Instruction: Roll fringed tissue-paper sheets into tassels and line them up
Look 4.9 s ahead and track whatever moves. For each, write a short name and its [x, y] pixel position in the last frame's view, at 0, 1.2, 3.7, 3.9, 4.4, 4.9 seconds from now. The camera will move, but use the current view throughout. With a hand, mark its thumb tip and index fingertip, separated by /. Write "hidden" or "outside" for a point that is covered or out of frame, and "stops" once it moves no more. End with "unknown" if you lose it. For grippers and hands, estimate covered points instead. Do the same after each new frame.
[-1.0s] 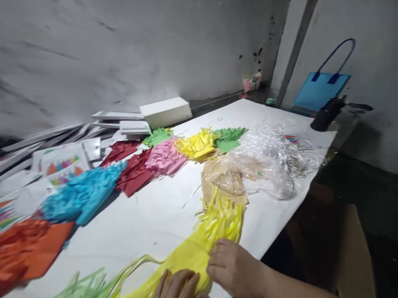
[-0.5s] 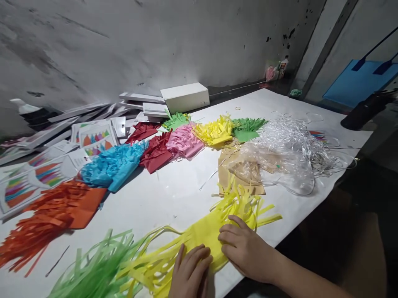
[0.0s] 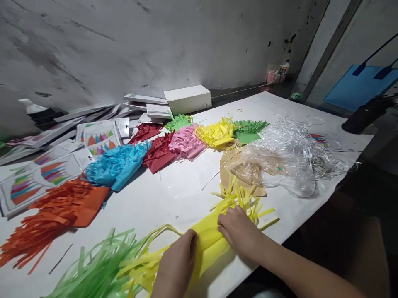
yellow fringed tissue sheet: [207, 240] [200, 250] [208, 247] [206, 247] [205, 252] [208, 248]
left hand: [193, 236]/[196, 246] [188, 228]/[189, 238] [193, 241]/[196, 248] [191, 244]/[202, 245] [195, 243]/[203, 245] [192, 241]/[197, 247]
right hand: [220, 226]/[223, 231] [209, 238]/[205, 236] [217, 226]/[217, 228] [214, 236]/[214, 242] [208, 237]/[212, 244] [214, 230]/[215, 231]

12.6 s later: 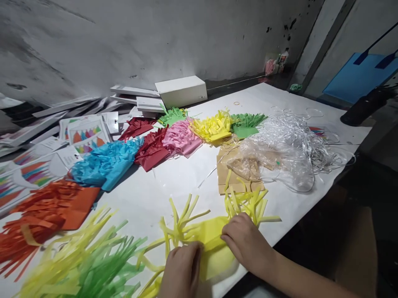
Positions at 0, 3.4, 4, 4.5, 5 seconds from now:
yellow fringed tissue sheet: [211, 244] [203, 241] [205, 235] [208, 237] [208, 243]
left hand: [198, 249]/[203, 254] [190, 254]/[193, 258] [189, 235]/[191, 247] [198, 250]/[204, 240] [188, 257]/[198, 252]
right hand: [224, 235]/[225, 241] [214, 233]/[222, 239] [215, 218]/[217, 222] [213, 247]/[215, 248] [218, 238]/[224, 244]

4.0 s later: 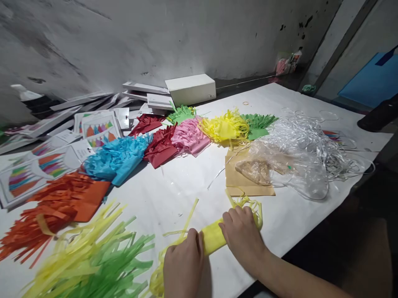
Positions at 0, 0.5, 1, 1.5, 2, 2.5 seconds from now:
yellow fringed tissue sheet: [212, 237] [216, 239] [215, 245] [213, 243] [214, 247] [214, 247]
left hand: [197, 235]/[198, 247] [206, 252]/[212, 242] [196, 258]/[205, 254] [199, 248]/[203, 242] [200, 256]/[211, 255] [194, 254]/[201, 253]
right hand: [223, 220]/[225, 224] [221, 250]/[223, 252] [226, 241]/[232, 248] [225, 243]/[225, 252] [223, 247]/[223, 254] [220, 233]/[224, 234]

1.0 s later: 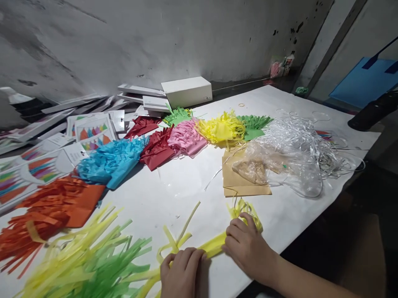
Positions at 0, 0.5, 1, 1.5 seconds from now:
left hand: [194, 260]/[203, 255] [197, 249]/[200, 244] [198, 258]/[209, 256] [192, 256]/[199, 255]
right hand: [224, 242]/[230, 248] [223, 244]/[223, 253] [221, 248]/[221, 255] [218, 234]/[222, 235]

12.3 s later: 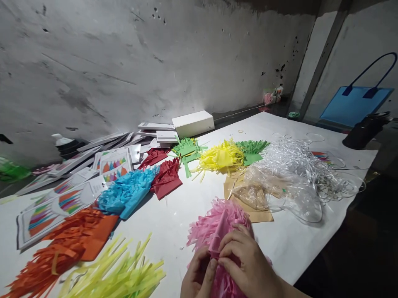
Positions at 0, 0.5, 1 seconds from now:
right hand: [223, 256]/[222, 266] [232, 241]/[227, 249] [235, 234]/[223, 235]

